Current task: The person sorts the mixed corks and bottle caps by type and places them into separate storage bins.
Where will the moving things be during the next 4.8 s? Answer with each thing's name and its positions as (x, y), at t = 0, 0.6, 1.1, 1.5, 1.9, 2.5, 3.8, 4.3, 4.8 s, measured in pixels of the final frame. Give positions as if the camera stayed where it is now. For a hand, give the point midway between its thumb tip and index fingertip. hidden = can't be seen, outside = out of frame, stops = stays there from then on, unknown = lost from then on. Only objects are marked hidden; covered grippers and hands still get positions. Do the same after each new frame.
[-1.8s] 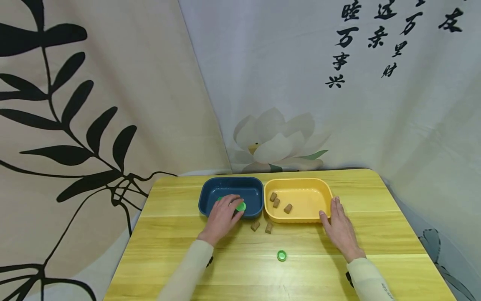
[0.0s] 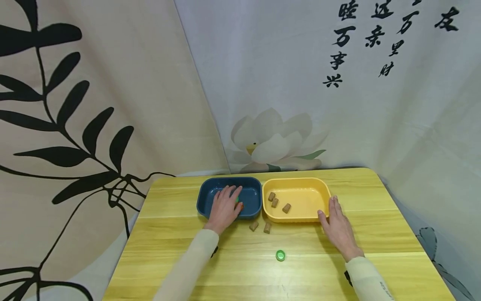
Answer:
lime green bottle cap: (280, 255) (280, 255) (280, 255) (280, 255) (280, 255) (281, 258) (254, 236) (231, 213) (219, 203)
left hand: (237, 195) (258, 221) (276, 243) (285, 254) (284, 253) (277, 258) (251, 233) (228, 213) (216, 202)

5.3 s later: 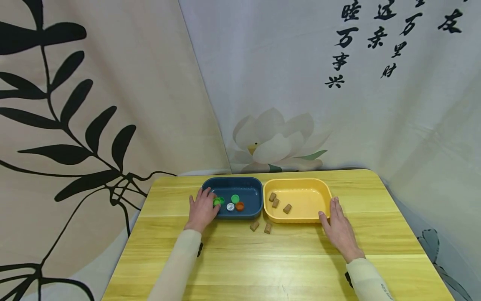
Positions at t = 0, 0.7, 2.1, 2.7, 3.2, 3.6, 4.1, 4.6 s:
brown cork: (268, 227) (268, 227) (268, 227) hidden hidden hidden (266, 243) (272, 240)
left hand: (213, 201) (216, 201) (264, 235) (270, 235) (270, 238) (267, 238) (264, 239) (270, 239)

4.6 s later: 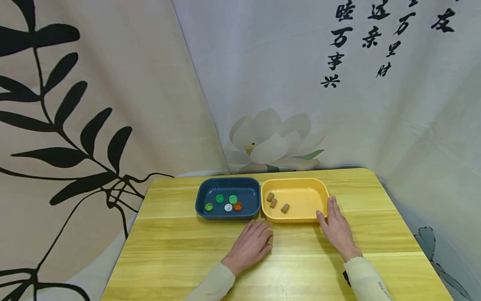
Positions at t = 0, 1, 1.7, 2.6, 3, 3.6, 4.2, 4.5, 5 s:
brown cork: (270, 240) (276, 208) (276, 209) stops
left hand: (267, 239) (273, 207) (273, 205) (252, 213) (252, 226) (256, 236) (256, 236) (256, 240) (252, 239)

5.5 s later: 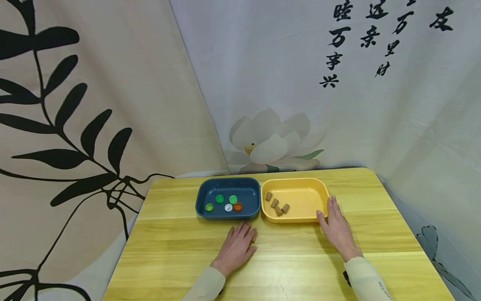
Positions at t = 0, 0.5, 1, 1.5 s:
brown cork: (252, 242) (257, 241) (262, 239) (279, 226)
left hand: (252, 238) (252, 242) (260, 238) (277, 226)

